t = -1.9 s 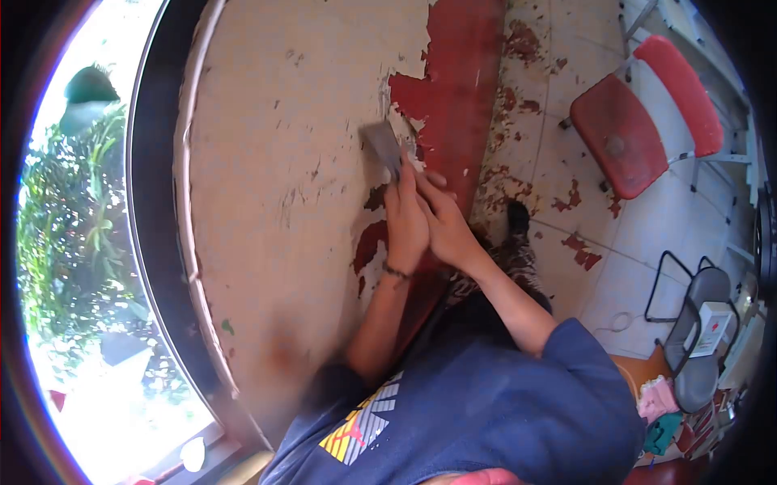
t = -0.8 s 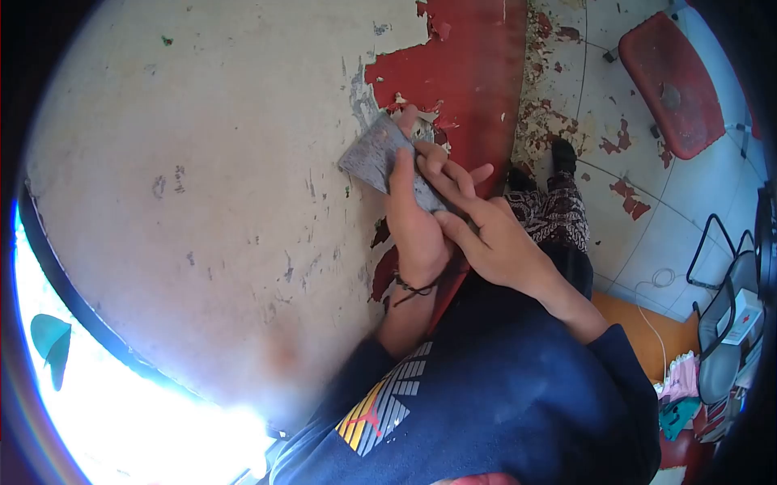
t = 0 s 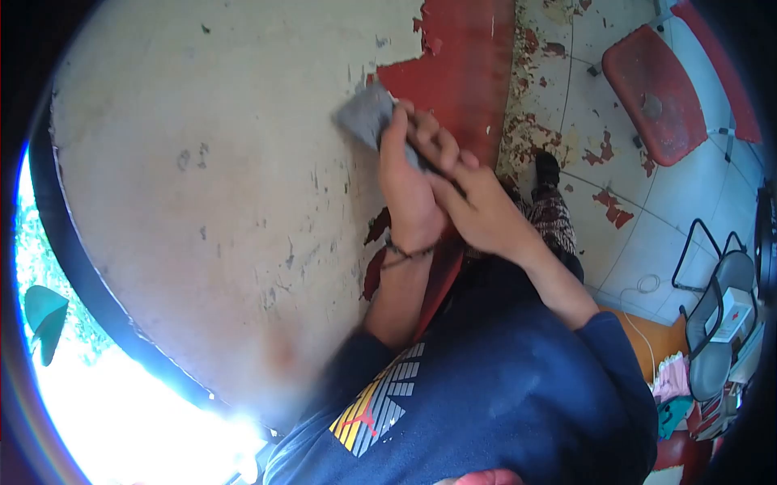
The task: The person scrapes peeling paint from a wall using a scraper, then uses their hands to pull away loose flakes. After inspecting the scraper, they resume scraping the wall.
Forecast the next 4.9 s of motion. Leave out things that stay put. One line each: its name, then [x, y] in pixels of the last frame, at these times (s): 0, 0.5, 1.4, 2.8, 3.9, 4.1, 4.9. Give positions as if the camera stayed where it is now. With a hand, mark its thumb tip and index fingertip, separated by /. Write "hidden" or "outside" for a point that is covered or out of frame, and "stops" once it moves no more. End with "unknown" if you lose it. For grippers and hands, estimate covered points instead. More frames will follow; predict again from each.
metal paint scraper: [381, 129] [391, 157] [384, 143] [387, 149] [389, 122] [382, 114] [388, 147]
left hand: [395, 112]/[418, 111] [402, 142]/[414, 134] [405, 129]/[409, 117] [413, 142]/[414, 131] [416, 111]/[425, 109] [409, 116]/[418, 117] [405, 138]/[425, 138]
right hand: [431, 186]/[417, 150] [435, 206]/[425, 184] [438, 186]/[429, 171] [430, 200]/[427, 197] [439, 171]/[430, 165] [435, 176]/[427, 168] [428, 185]/[420, 151]

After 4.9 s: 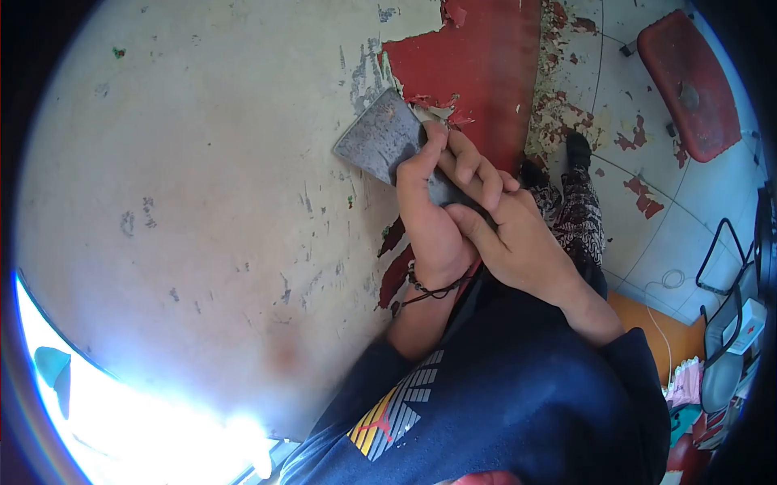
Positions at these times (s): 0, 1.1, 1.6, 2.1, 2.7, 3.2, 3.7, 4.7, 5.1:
metal paint scraper: [399, 154] [397, 118] [415, 187] [419, 163] [412, 161] [413, 142] [408, 125] [406, 122] [427, 175]
left hand: [422, 143]/[447, 142] [436, 106]/[443, 106] [441, 183]/[443, 174] [450, 155]/[453, 141] [442, 156]/[447, 141] [447, 127]/[447, 117] [441, 119]/[444, 104] [429, 108]/[449, 103] [445, 161]/[462, 155]
right hand: [451, 203]/[442, 157] [460, 189]/[462, 192] [458, 229]/[460, 226] [469, 211]/[470, 208] [463, 206]/[469, 207] [465, 196]/[467, 195] [468, 179]/[471, 175] [465, 190]/[455, 173] [463, 222]/[449, 184]

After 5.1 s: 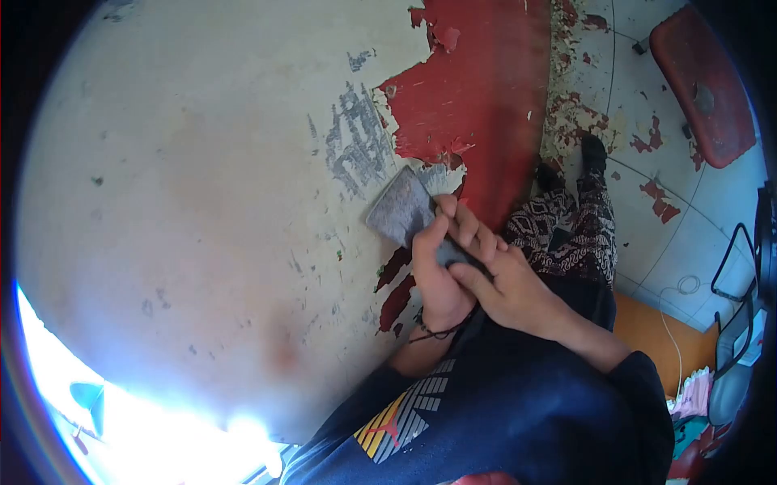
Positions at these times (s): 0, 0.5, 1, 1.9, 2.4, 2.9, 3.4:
metal paint scraper: [415, 222] [409, 187] [411, 214] [405, 195] [406, 194] [404, 192] [402, 189]
left hand: [430, 213]/[449, 203] [435, 182]/[447, 182] [437, 216]/[444, 204] [436, 209]/[440, 188] [436, 203]/[437, 183] [424, 188]/[431, 171] [425, 186]/[431, 173]
right hand: [451, 266]/[441, 225] [454, 247]/[442, 203] [455, 261]/[447, 235] [454, 243]/[450, 230] [461, 235]/[451, 209] [454, 229]/[452, 210] [452, 235]/[449, 209]

